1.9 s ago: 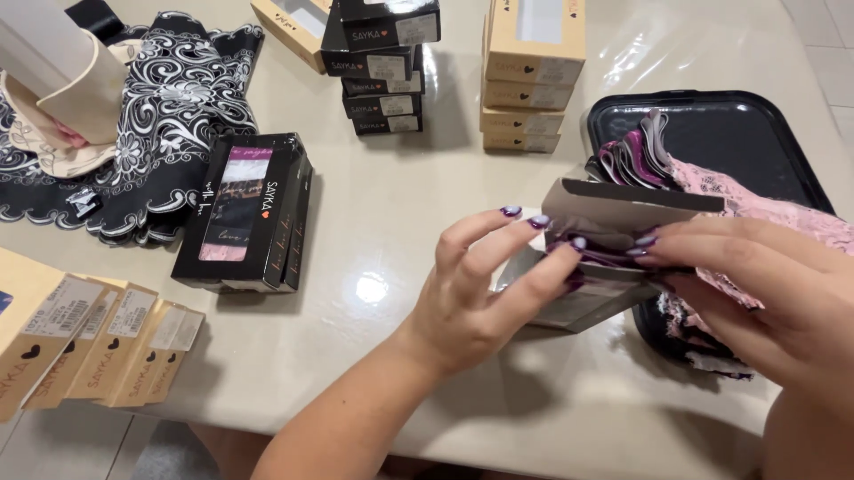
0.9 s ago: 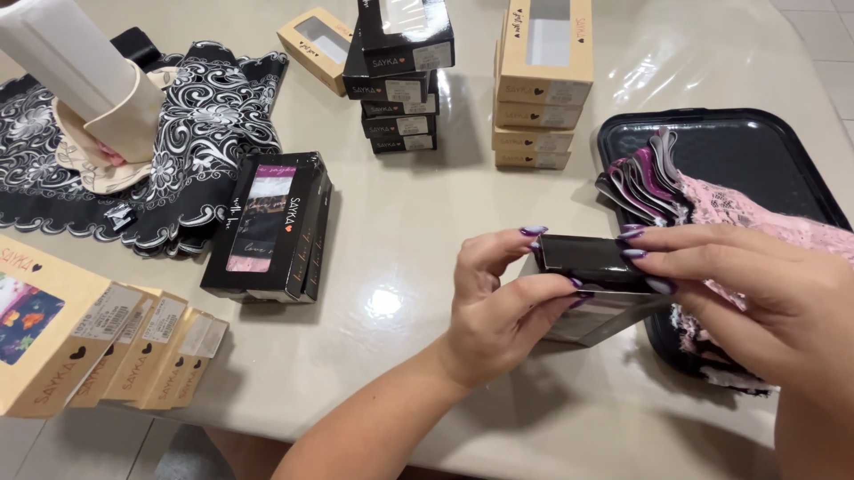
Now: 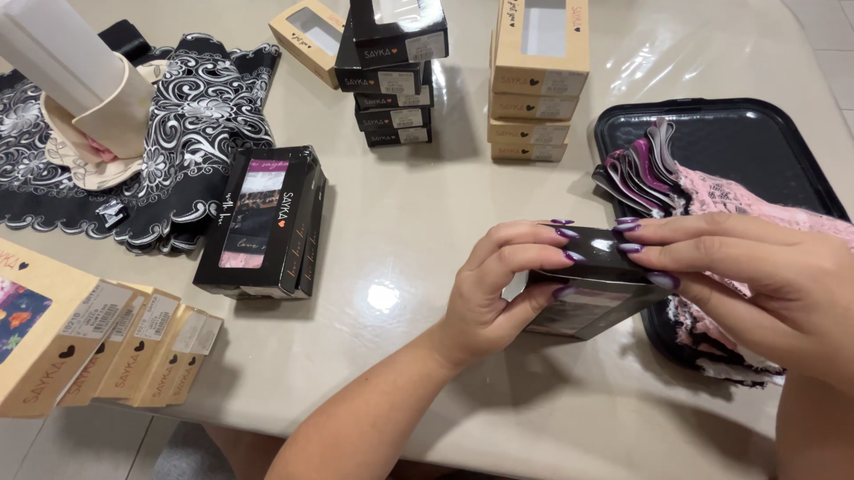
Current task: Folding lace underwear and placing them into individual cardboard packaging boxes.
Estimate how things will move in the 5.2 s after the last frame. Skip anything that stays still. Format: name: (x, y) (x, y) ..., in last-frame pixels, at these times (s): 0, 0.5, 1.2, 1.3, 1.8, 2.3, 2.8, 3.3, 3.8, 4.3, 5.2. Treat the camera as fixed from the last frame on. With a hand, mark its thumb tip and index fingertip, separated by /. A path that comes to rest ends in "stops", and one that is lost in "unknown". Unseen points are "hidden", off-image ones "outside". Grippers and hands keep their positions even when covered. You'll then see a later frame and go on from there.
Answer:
black window box filled with underwear: (594, 280) (595, 281) (596, 283) (595, 284) (592, 284) (599, 289) (593, 299) (586, 299) (582, 286) (584, 287) (555, 281)
left hand: (552, 280)/(563, 258) (556, 281)/(566, 260) (556, 283)/(566, 262) (556, 284)/(565, 259) (557, 282)/(564, 267) (558, 292)/(568, 286) (557, 288)/(564, 283) (551, 283)/(556, 279) (547, 268)/(556, 237) (553, 272)/(559, 231) (507, 217)/(498, 184)
right hand: (679, 275)/(637, 257) (663, 302)/(637, 262) (663, 303)/(616, 272) (663, 300)/(615, 273) (659, 297)/(615, 264) (662, 311)/(629, 288) (662, 314)/(625, 284) (673, 311)/(638, 277) (666, 289)/(645, 237) (672, 289)/(649, 241) (641, 306)/(608, 221)

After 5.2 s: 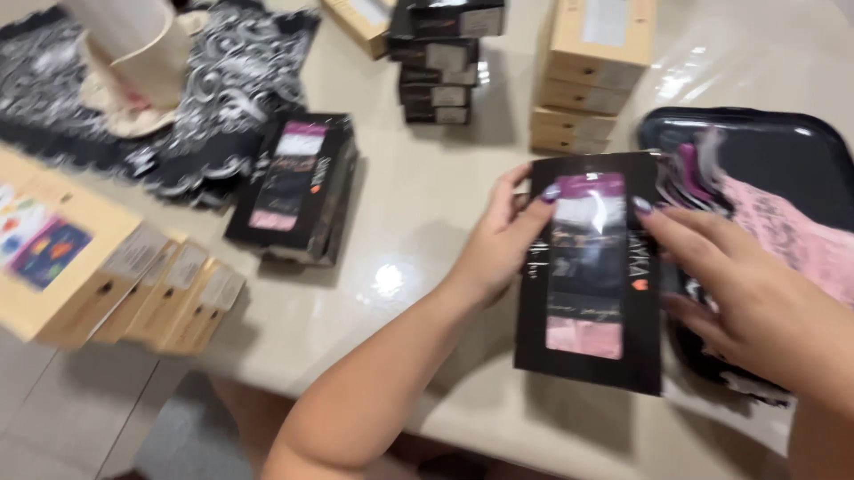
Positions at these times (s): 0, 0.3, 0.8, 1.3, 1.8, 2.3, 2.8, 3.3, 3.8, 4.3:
black window box filled with underwear: (590, 271) (609, 271) (588, 231) (601, 188) (323, 128) (316, 139) (325, 141) (290, 158) stops
empty black window box: (451, 15) (451, 15) (451, 15) (451, 15) (451, 15) (451, 15) (451, 15) (451, 15) (451, 15) outside
left hand: (549, 201)/(540, 168) (548, 190)/(553, 172) (528, 173)/(520, 152) (491, 158)/(505, 158) (474, 148)/(488, 155) (500, 162)/(517, 165) (536, 180)/(553, 178) (533, 187)/(547, 184) (541, 190)/(550, 192) (534, 182)/(543, 191)
right hand: (674, 306)/(652, 216) (660, 297)/(635, 247) (666, 259)/(640, 256) (653, 254)/(639, 234) (338, 160)/(331, 145) (312, 163)/(332, 137) (342, 172)/(363, 139) (311, 247)/(270, 201) (332, 247)/(291, 196) (374, 5)/outside

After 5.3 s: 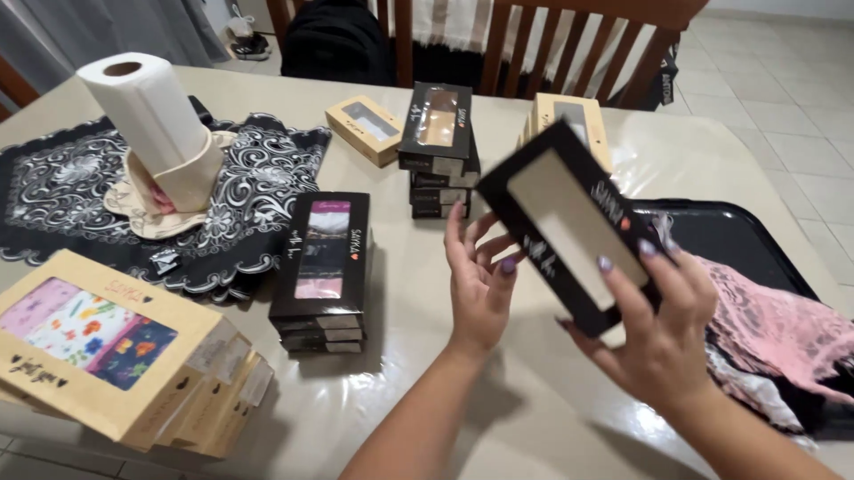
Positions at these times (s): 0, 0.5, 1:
empty black window box: (567, 227) (613, 324) (634, 309)
left hand: (502, 261)/(460, 208) (588, 314)/(602, 268) (595, 301)/(609, 301)
right hand: (563, 319)/(610, 265) (659, 360)/(688, 307) (682, 344)/(692, 319)

